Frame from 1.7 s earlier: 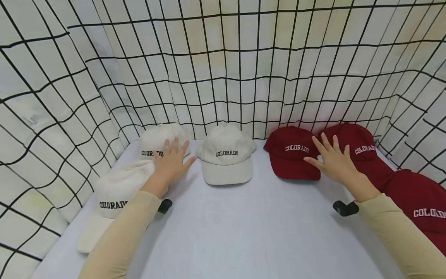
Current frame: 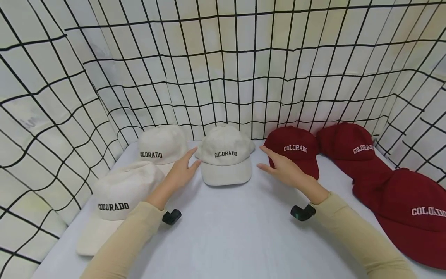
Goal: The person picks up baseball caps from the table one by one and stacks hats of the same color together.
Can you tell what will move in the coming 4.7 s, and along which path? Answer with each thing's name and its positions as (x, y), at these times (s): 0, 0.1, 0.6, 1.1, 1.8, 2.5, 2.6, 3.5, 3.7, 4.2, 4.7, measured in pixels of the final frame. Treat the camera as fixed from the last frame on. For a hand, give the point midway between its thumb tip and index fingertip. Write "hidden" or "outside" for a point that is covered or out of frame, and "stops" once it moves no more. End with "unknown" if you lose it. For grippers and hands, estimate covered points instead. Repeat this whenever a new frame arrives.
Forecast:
left hand: (190, 153) (189, 152) (187, 152) (185, 157) (192, 164) (194, 165) (194, 165) (189, 162) (188, 161) (186, 159) (185, 162)
right hand: (251, 156) (249, 155) (243, 155) (241, 159) (241, 162) (239, 163) (239, 163) (236, 159) stops

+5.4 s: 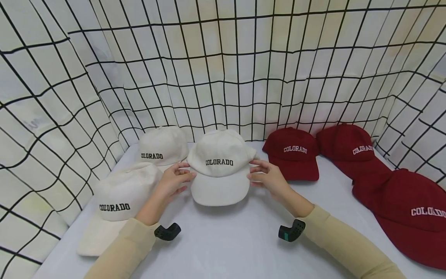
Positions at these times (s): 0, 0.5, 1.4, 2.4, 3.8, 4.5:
white Colorado baseball cap: (220, 166) (220, 172) (217, 185) (215, 203) stops
left hand: (186, 169) (184, 174) (179, 184) (176, 200) (178, 205) (167, 187)
right hand: (241, 168) (242, 174) (239, 188) (238, 207) (242, 213) (243, 208)

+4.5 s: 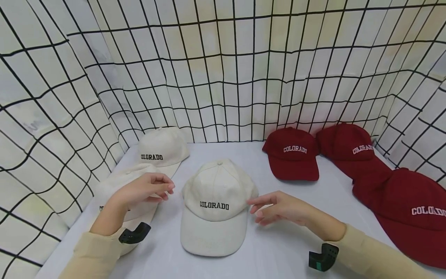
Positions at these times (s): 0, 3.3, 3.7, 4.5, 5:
white Colorado baseball cap: (114, 195) (123, 210) (125, 207) (126, 189) (134, 173)
right hand: (243, 208) (146, 205) (149, 203) (152, 185) (162, 172)

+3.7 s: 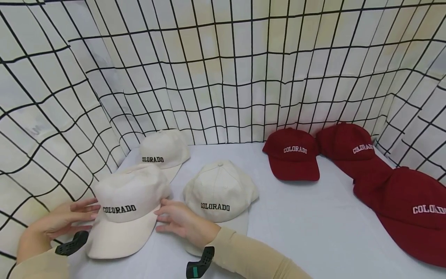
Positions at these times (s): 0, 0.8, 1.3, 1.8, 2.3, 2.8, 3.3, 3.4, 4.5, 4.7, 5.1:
white Colorado baseball cap: (126, 209) (127, 191) (134, 175) (150, 161) (170, 151) (182, 148) (196, 149) (198, 149) (215, 158) (217, 159) (218, 164)
left hand: (91, 204) (98, 189) (102, 181) (114, 169) (130, 158) (144, 157) (157, 156) (158, 156) (175, 166) (177, 167) (180, 171)
right hand: (150, 205) (153, 187) (163, 174) (180, 158) (197, 150) (210, 147) (222, 150) (224, 151) (239, 164) (241, 165) (242, 170)

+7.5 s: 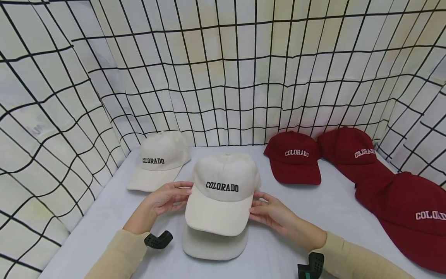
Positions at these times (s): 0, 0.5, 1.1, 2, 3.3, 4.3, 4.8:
white Colorado baseball cap: (222, 191) (221, 196) (221, 198) stops
left hand: (186, 188) (187, 193) (187, 194) (186, 198) (185, 200) (156, 164) (135, 158)
right hand: (243, 200) (241, 203) (243, 202) (242, 208) (244, 207) (206, 211) (174, 203)

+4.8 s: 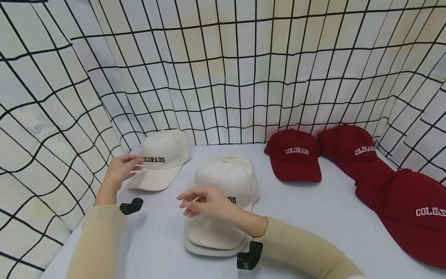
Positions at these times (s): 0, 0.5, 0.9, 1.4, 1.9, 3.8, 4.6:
white Colorado baseball cap: (159, 159) (159, 159) (159, 159) (159, 159) (159, 159) (157, 150) (157, 137)
left hand: (135, 157) (127, 165) (122, 168) stops
right hand: (175, 201) (158, 190) (159, 178) (160, 176) (164, 174) (167, 170) (166, 160)

